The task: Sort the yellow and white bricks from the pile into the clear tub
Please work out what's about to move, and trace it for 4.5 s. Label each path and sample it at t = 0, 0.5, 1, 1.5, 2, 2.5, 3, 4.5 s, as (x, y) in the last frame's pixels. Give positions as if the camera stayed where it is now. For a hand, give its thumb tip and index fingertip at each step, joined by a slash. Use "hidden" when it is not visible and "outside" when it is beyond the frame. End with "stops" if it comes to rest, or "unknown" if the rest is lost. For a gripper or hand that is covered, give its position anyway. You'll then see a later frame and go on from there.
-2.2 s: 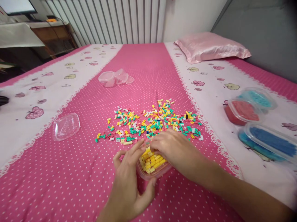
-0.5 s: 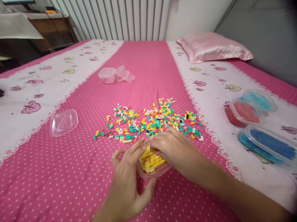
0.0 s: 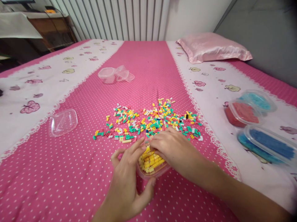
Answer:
small yellow brick: hidden hidden hidden hidden (170, 121) (165, 137) hidden hidden
right hand: (154, 150)/(153, 153) (153, 151)/(153, 152) (153, 152)/(153, 153) (187, 114)/(182, 112) (179, 123)/(170, 123) (170, 134)/(166, 136) (160, 153)/(159, 153) (160, 146)/(159, 149)

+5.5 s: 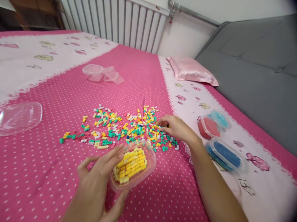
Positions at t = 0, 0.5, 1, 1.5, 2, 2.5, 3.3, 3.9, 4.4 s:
small pale yellow brick: hidden hidden (154, 124) (144, 130) (140, 153) hidden hidden hidden hidden
right hand: (161, 128)/(157, 126) (157, 128)/(154, 126) (157, 126)/(156, 125) (148, 132)/(142, 131) (144, 157)/(144, 160) (143, 156)/(142, 162) (141, 154)/(140, 161) (143, 154)/(142, 161) (143, 156)/(141, 160)

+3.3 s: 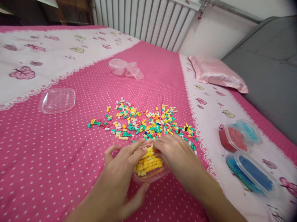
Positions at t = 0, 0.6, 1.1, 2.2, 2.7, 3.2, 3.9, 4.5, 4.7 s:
small yellow brick: hidden hidden hidden hidden hidden (167, 120) (161, 149) hidden hidden
right hand: (158, 150)/(156, 156) (160, 150)/(159, 157) (160, 152)/(157, 156) (182, 116)/(176, 115) (171, 121)/(168, 120) (169, 121)/(169, 122) (166, 149)/(164, 151) (143, 158)/(145, 164) (143, 161)/(144, 165)

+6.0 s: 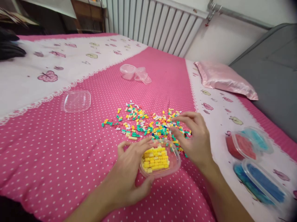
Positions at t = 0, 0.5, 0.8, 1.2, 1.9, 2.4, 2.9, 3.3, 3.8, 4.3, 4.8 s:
clear tub holding yellow bricks: (159, 159) (151, 163) (150, 164) (153, 165) stops
small pale yellow brick: hidden hidden hidden hidden hidden hidden hidden (156, 154) (146, 162) stops
left hand: (148, 173)/(154, 145) (135, 167)/(145, 145) (137, 165)/(140, 142) (111, 136)/(104, 127) (123, 135)/(123, 133) (125, 133)/(122, 134) (169, 140)/(163, 145) (153, 148)/(152, 146) (128, 139)/(129, 136) (125, 143)/(127, 139) (129, 132)/(130, 133)
right hand: (171, 126)/(173, 121) (199, 124)/(194, 119) (190, 155)/(186, 146) (177, 156)/(184, 140) (204, 126)/(215, 120) (194, 125)/(190, 121) (167, 143)/(168, 144) (160, 154)/(156, 153) (157, 155)/(152, 166) (157, 156)/(151, 164) (165, 147)/(163, 149)

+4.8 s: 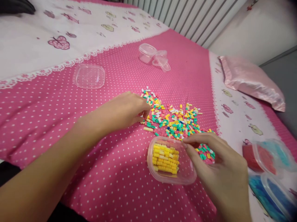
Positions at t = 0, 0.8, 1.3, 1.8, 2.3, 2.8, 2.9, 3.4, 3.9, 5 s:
small yellow brick: hidden (175, 147) (169, 156) (167, 157) hidden hidden hidden hidden hidden hidden
small pale yellow brick: hidden hidden hidden hidden hidden hidden hidden (177, 144) (175, 158) (172, 159)
left hand: (143, 119)/(144, 121) (173, 145)/(179, 139) (159, 120)/(156, 116) (150, 117)/(150, 118) (148, 118)/(149, 119) (147, 116)/(144, 118) (146, 115)/(145, 116) (177, 140)/(172, 143) (172, 132)/(170, 130) (168, 131)/(167, 136)
right hand: (187, 144)/(185, 146) (178, 147)/(177, 147) (176, 151)/(174, 157) (173, 149)/(171, 158) (185, 145)/(186, 147) (195, 140)/(191, 138) (201, 136)/(197, 134) (182, 147)/(180, 145) (182, 158)/(179, 159) (177, 156)/(175, 159)

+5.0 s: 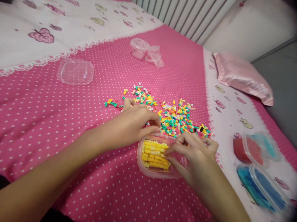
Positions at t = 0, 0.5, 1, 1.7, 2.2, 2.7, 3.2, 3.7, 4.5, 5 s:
small yellow brick: hidden hidden hidden hidden (173, 144) (171, 154) (168, 155) (167, 156) hidden hidden
left hand: (158, 127)/(158, 132) (158, 129)/(158, 133) (138, 104)/(137, 109) (145, 109)/(145, 111) (173, 142)/(176, 145) (153, 118)/(158, 110) (152, 116)/(155, 109) (149, 115)/(154, 108) (133, 105)/(138, 103) (131, 106)/(131, 110)
right hand: (169, 152)/(166, 155) (168, 149)/(166, 154) (167, 146)/(166, 155) (180, 140)/(175, 138) (178, 143)/(174, 146) (176, 154)/(173, 155) (178, 157)/(170, 160) (173, 150)/(170, 157) (187, 131)/(182, 125) (193, 129)/(178, 124)

